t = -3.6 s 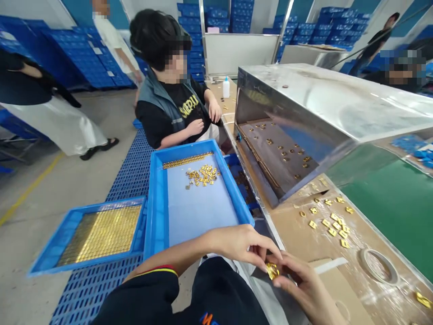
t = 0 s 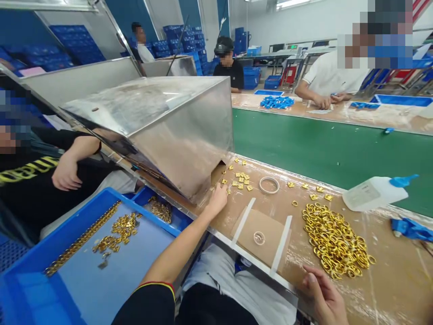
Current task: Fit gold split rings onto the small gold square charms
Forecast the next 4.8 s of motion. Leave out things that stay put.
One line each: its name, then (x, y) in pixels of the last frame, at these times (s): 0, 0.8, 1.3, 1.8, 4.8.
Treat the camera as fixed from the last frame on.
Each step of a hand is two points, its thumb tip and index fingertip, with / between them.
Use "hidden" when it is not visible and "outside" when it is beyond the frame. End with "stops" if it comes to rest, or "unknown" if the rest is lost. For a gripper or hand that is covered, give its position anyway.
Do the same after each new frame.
left hand: (225, 194)/(227, 191) (132, 255)/(157, 251) unknown

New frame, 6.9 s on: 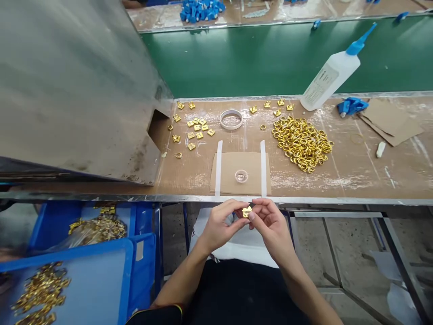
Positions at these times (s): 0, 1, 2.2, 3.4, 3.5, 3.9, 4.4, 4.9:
small gold square charm: (247, 212) (236, 190) stops
thin applicator stick: hidden (243, 173) (248, 178) (244, 186) stops
left hand: (250, 219)/(249, 208) (238, 193)/(239, 187) stops
right hand: (248, 212)/(250, 205) (246, 173)/(240, 171) (256, 172)/(252, 175) (248, 186)/(243, 185) (248, 186)/(243, 184) stops

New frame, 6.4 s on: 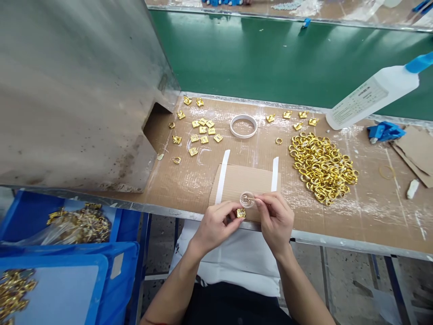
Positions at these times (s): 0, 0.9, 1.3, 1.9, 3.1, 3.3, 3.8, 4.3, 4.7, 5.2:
thin applicator stick: (252, 199) (251, 213) stops
right hand: (258, 198)/(252, 199) (259, 214)/(255, 213) stops

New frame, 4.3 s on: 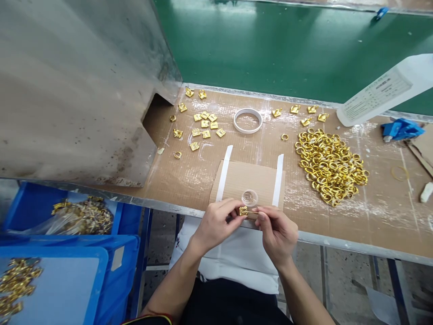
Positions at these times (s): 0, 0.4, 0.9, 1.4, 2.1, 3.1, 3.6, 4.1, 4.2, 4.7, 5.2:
thin applicator stick: (252, 212) (253, 213) (253, 212) (257, 207) (255, 198) (253, 211) (253, 211) (253, 211) (253, 211) (251, 197) (256, 199)
right hand: (260, 213)/(255, 212) (260, 213)/(256, 212) (259, 213)/(256, 211) (267, 208)/(263, 208) (263, 199)/(257, 200) (261, 211)/(256, 212) (261, 211)/(256, 212) (261, 211)/(255, 211) (260, 211)/(255, 211) (260, 198)/(255, 199) (264, 199)/(258, 199)

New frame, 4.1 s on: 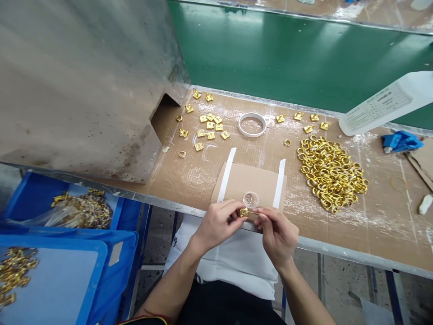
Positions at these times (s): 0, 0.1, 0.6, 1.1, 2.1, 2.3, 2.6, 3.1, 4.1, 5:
small gold square charm: (244, 212) (244, 212) (243, 213) (243, 213) (244, 212) (244, 212) (244, 212) (244, 212) (228, 262) (169, 290)
thin applicator stick: (253, 213) (253, 213) (253, 199) (257, 201) (256, 213) (255, 214) (253, 214) (254, 213) hidden hidden
left hand: (244, 216)/(247, 212) (244, 216)/(247, 212) (244, 215)/(248, 210) (244, 215)/(247, 210) (244, 216)/(246, 210) (244, 216)/(247, 210) (244, 216)/(247, 210) (244, 216)/(247, 211) (232, 268)/(235, 257) (152, 307)/(177, 273)
right hand: (261, 214)/(256, 213) (261, 214)/(255, 213) (261, 200)/(256, 201) (265, 202)/(259, 202) (265, 214)/(261, 213) (262, 215)/(257, 213) (259, 216)/(254, 214) (261, 215)/(256, 214) (234, 267)/(233, 267) outside/(53, 296)

